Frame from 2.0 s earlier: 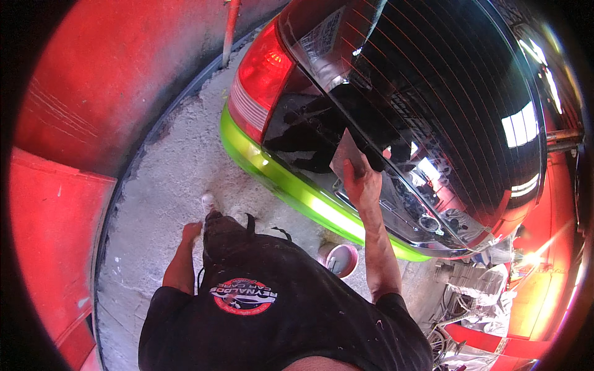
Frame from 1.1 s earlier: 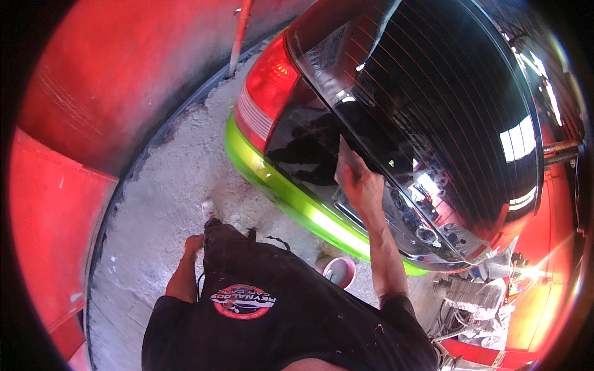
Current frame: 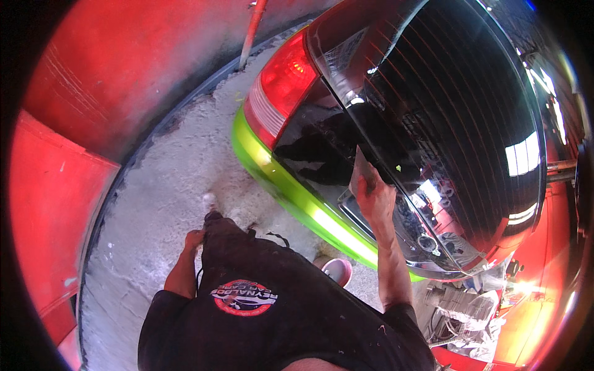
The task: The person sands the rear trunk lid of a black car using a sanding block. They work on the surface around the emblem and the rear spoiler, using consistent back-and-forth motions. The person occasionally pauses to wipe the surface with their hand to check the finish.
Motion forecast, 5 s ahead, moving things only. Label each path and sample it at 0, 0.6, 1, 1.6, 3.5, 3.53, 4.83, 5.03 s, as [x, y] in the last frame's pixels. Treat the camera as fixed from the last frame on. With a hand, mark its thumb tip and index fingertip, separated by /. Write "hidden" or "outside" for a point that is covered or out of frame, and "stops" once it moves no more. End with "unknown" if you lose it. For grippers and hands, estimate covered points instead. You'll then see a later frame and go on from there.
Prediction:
grey rectangular sandpaper sheet: [362, 173] [339, 147] [342, 150] [331, 135] [312, 139] [310, 137] [463, 224] [470, 229]
left hand: [204, 230]/[202, 235] [206, 230]/[205, 235] [207, 234]/[204, 239] [205, 233]/[202, 238] [173, 191]/[170, 195] [174, 188]/[171, 190] [515, 35]/[495, 15] [541, 102]/[531, 82]
right hand: [362, 176]/[365, 160] [340, 155]/[344, 138] [342, 152]/[346, 136] [334, 140]/[339, 126] [311, 141]/[321, 132] [310, 140]/[320, 132] [464, 226]/[470, 213] [472, 227]/[476, 216]

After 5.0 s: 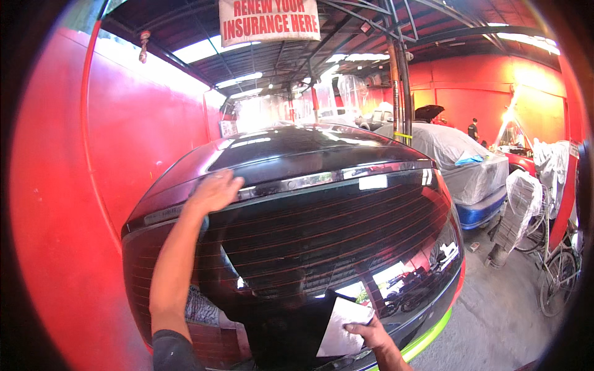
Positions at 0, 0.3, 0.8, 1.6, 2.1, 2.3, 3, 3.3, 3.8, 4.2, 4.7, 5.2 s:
grey rectangular sandpaper sheet: [344, 328] [335, 327] [339, 316] [410, 246] [410, 249] [412, 250] [417, 246] [417, 245] [415, 247] [416, 247] [409, 247] [406, 246]
left hand: [236, 178]/[225, 176] [338, 173]/[311, 154] [355, 165]/[335, 155] [313, 165]/[296, 158] [405, 161]/[391, 158] [410, 162]/[399, 156] [251, 183]/[241, 171] [158, 207]/[153, 200] [151, 211]/[146, 204] [150, 211]/[145, 204] [168, 181]/[160, 191] [333, 153]/[321, 148]
right hand: [340, 329]/[339, 313] [337, 330]/[331, 318] [339, 326]/[333, 318] [417, 252]/[418, 244] [417, 256]/[415, 248] [423, 256]/[419, 250] [426, 253]/[420, 249] [425, 252]/[423, 247] [423, 253]/[422, 248] [424, 252]/[419, 247] [417, 251]/[417, 244] [411, 251]/[414, 243]

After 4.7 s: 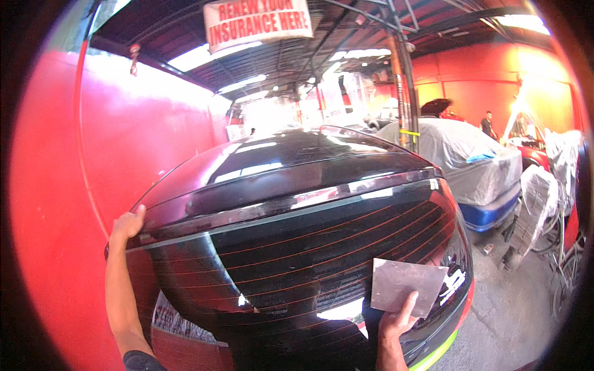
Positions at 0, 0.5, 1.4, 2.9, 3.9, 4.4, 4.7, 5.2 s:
grey rectangular sandpaper sheet: [407, 288] [402, 289] [407, 292] [411, 290] [421, 286] [425, 277] [432, 276] [423, 281]
left hand: [144, 207]/[141, 216] [313, 169]/[304, 160] [361, 134]/[357, 149] [218, 221]/[200, 199] [220, 236]/[205, 208] [243, 260]/[236, 225] [244, 261]/[236, 226] [243, 265]/[240, 235]
right hand: [415, 295]/[418, 282] [407, 296]/[413, 284] [415, 301]/[419, 286] [421, 297]/[422, 284] [428, 294]/[429, 282] [424, 289]/[438, 276] [428, 289]/[438, 277] [430, 289]/[432, 279]

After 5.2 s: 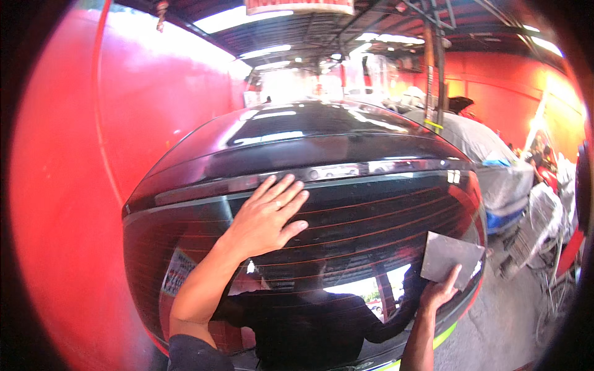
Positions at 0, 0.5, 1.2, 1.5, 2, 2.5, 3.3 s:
grey rectangular sandpaper sheet: [451, 261] [422, 309] outside outside outside outside outside
left hand: [305, 227]/[304, 194] [306, 224]/[304, 191] [316, 213]/[298, 167] [246, 231]/[224, 190] [147, 254]/[132, 237] [147, 249]/[134, 232] [205, 354]/[191, 341]
right hand: [458, 268]/[457, 260] [433, 314]/[432, 299] outside outside outside outside outside

